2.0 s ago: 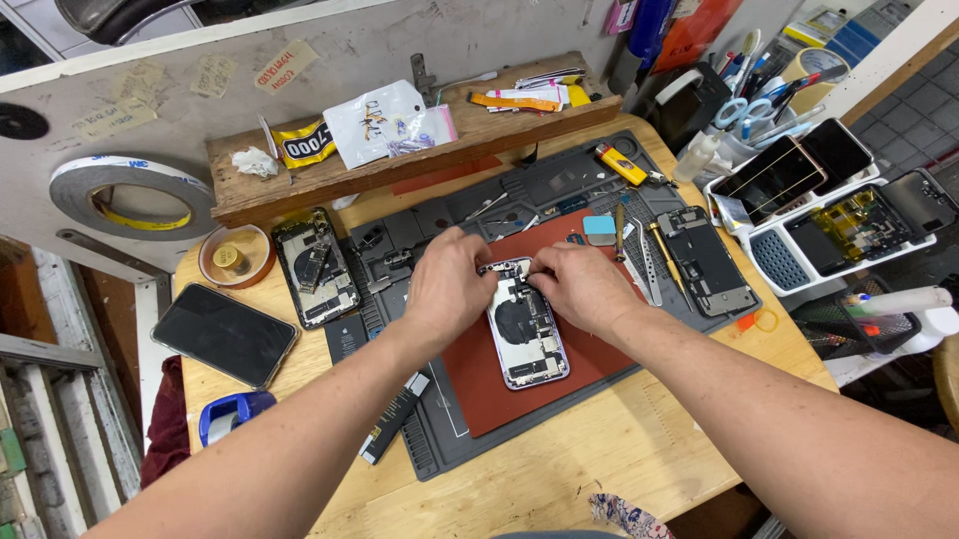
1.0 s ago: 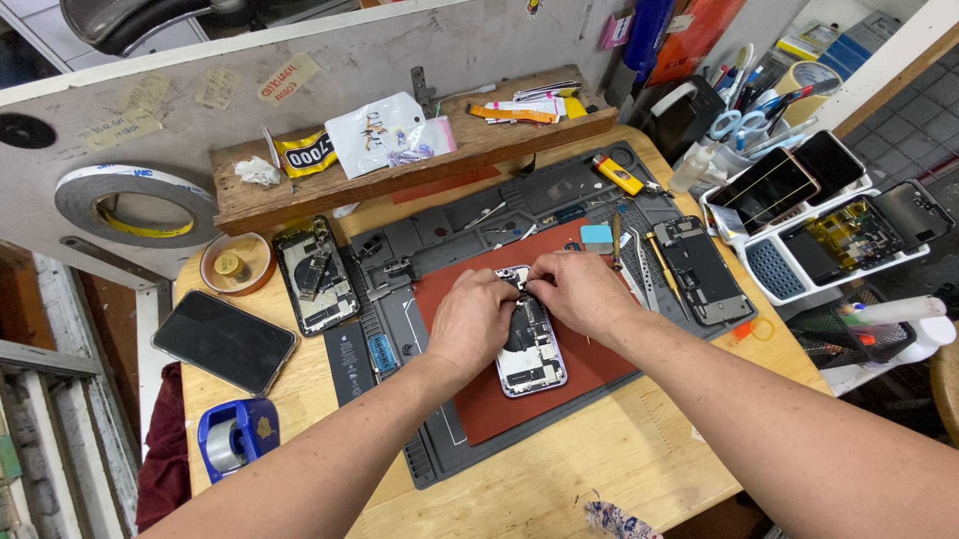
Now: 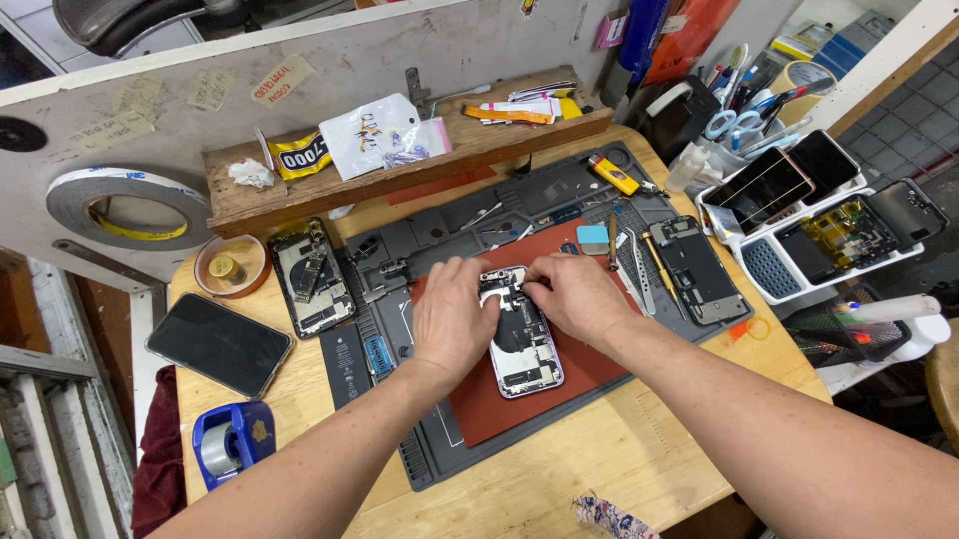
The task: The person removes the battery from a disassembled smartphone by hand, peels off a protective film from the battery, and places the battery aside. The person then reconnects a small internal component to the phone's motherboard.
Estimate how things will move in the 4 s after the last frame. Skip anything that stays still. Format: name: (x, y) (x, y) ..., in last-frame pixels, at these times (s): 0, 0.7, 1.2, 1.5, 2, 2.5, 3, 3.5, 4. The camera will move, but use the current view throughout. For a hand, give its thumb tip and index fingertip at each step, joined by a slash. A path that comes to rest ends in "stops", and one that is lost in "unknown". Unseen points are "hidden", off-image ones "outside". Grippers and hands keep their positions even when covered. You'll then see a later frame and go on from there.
left hand: (492, 301)/(485, 274) (479, 284)/(481, 279) stops
right hand: (529, 286)/(531, 282) (528, 288)/(532, 284) (529, 288)/(532, 284) (530, 289)/(533, 284) (530, 291)/(533, 284) (530, 295)/(531, 286) (517, 310)/(530, 274) (528, 317)/(535, 306) (528, 333)/(530, 304)

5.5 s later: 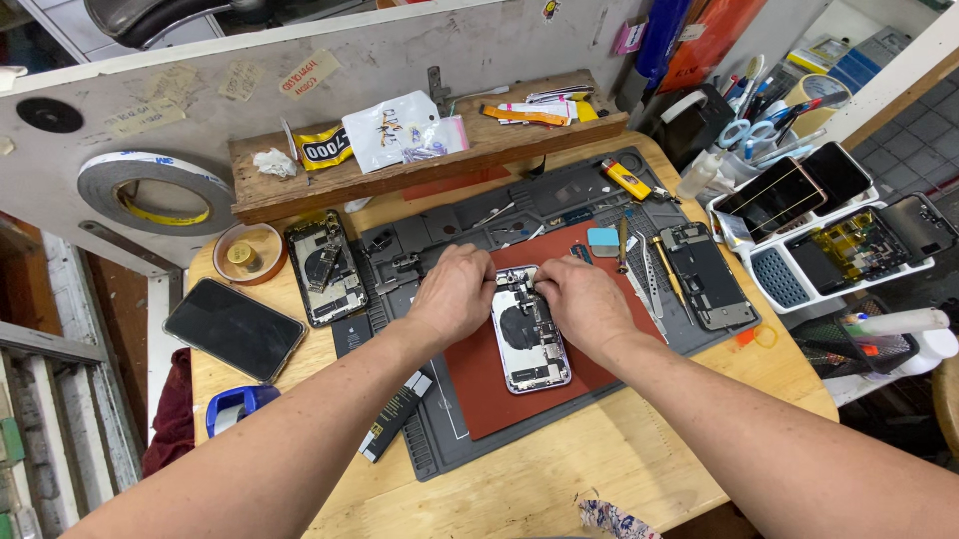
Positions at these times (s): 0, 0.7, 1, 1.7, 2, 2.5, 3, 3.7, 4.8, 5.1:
right hand: (541, 285)/(541, 283) (543, 295)/(551, 291) (542, 319)/(538, 294) (536, 314)/(532, 298) (535, 312)/(530, 297) (544, 315)/(541, 301) (538, 321)/(535, 297) (536, 318)/(530, 297) (568, 268)/(569, 261) (559, 279)/(560, 276)

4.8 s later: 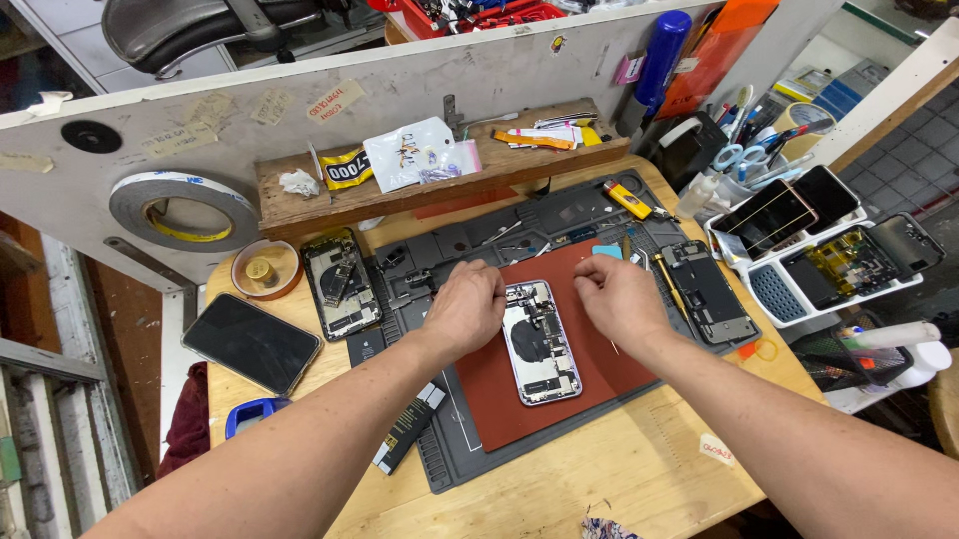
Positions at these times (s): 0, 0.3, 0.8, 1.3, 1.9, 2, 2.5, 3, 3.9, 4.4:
small metal phone component with black flex cable: (515, 296) (518, 296) (519, 296) (519, 296) (519, 296) (518, 295) (518, 295) (515, 295) (514, 297) (487, 334)
slim copper-colored precision screwdriver: hidden hidden hidden hidden hidden hidden (593, 304) (592, 308) (605, 261) (596, 259)
left hand: (495, 298)/(495, 299) (501, 298)/(499, 298) (502, 300)/(500, 299) (504, 298)/(501, 296) (503, 298)/(500, 297) (500, 299)/(499, 298) (500, 297)/(498, 296) (497, 295)/(494, 293) (498, 298)/(497, 298) (464, 331)/(458, 331)
right hand: (579, 282)/(579, 275) (570, 293)/(571, 290) (569, 302)/(566, 299) (562, 308)/(560, 304) (561, 312)/(561, 307) (570, 305)/(571, 296) (585, 312)/(604, 307) (582, 312)/(601, 307) (596, 261)/(606, 254) (591, 262)/(597, 255)

